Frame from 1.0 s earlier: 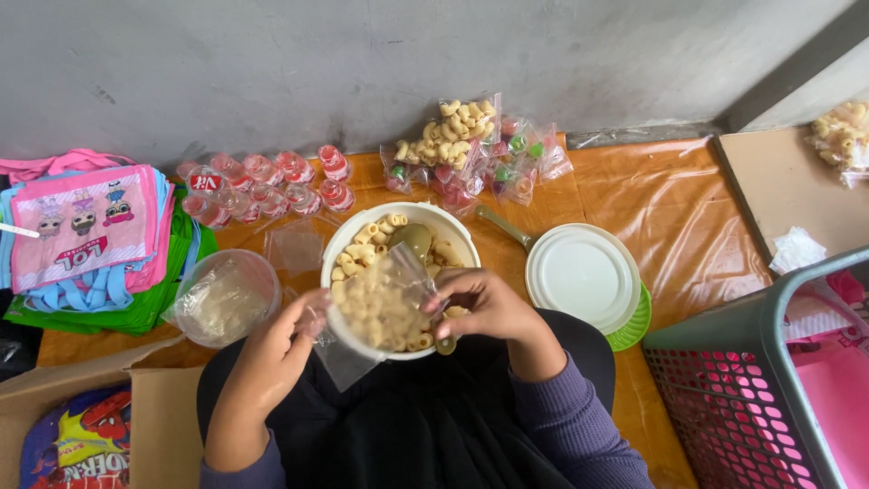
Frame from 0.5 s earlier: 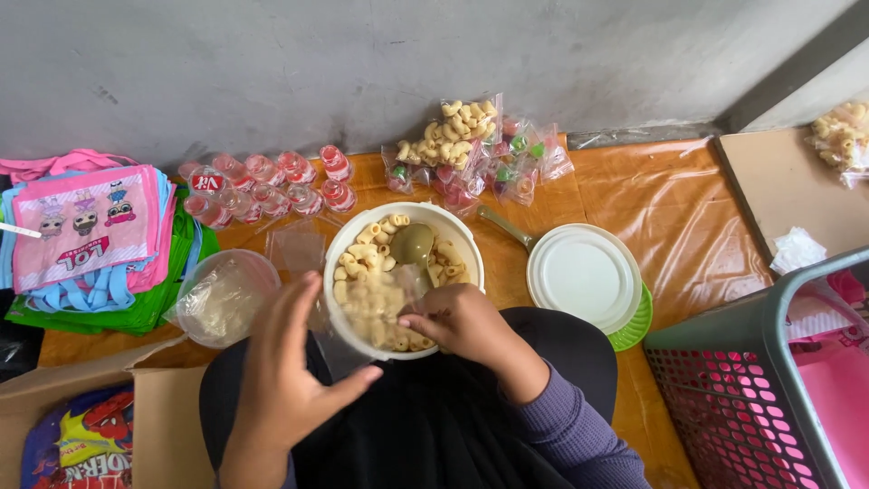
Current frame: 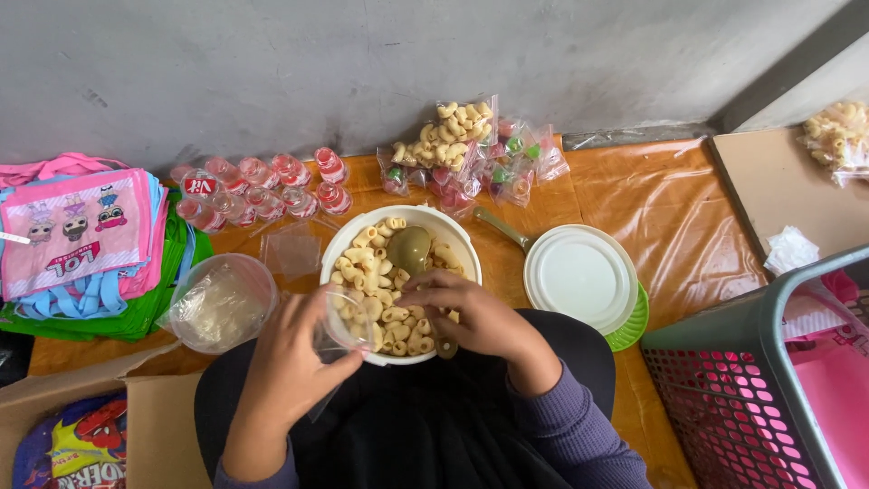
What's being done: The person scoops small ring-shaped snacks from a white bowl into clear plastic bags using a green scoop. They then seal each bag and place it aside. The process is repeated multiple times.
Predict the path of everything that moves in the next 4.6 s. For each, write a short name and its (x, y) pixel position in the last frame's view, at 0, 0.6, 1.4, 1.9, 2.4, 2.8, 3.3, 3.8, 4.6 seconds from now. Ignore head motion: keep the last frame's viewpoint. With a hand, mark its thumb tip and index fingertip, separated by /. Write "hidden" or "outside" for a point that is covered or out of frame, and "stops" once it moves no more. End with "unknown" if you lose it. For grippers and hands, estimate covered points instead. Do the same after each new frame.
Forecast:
clear plastic bag: (339, 333) (283, 270) (330, 283) (365, 285) (361, 282) (352, 281) (349, 283) (363, 282) (359, 283)
olive green scoop: (418, 266) (443, 263) (468, 253) (477, 242) (460, 258) (434, 283) (444, 277) (473, 244) (468, 262)
left hand: (361, 356)/(333, 290) (315, 282)/(280, 227) (360, 298)/(326, 249) (391, 304)/(358, 252) (384, 301)/(351, 250) (378, 297)/(344, 251) (373, 295)/(338, 250) (385, 301)/(355, 249) (381, 301)/(353, 249)
right hand: (430, 311)/(397, 305) (435, 275)/(424, 263) (496, 224)/(481, 236) (518, 229)/(501, 235) (490, 268)/(475, 260) (444, 269)/(440, 270) (463, 250)/(456, 258) (513, 237)/(497, 236) (485, 235)/(479, 245)

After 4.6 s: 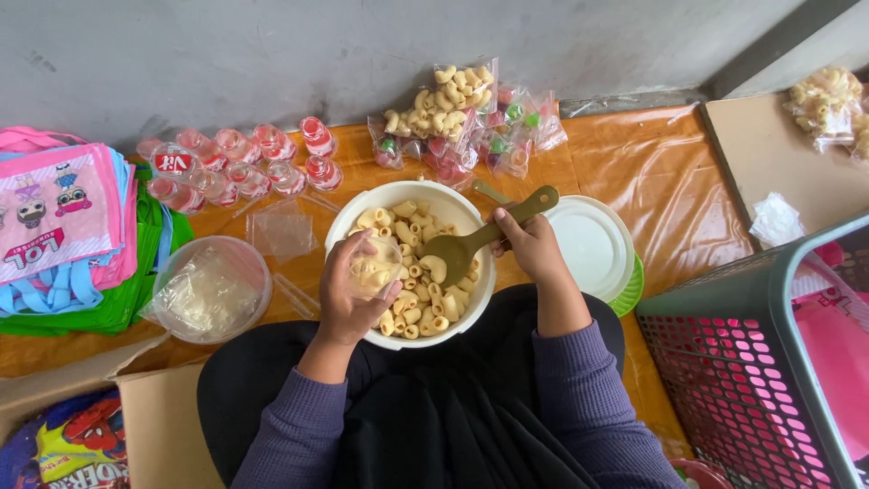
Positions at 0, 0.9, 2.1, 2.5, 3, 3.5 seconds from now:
olive green scoop: (481, 238) (486, 234) (498, 216) (478, 227) (445, 239) (446, 249)
right hand: (500, 209)/(491, 220) (492, 238)/(491, 231) (537, 212)/(526, 212) (491, 234)/(488, 230) (446, 233)/(446, 233) (460, 227)/(455, 229)

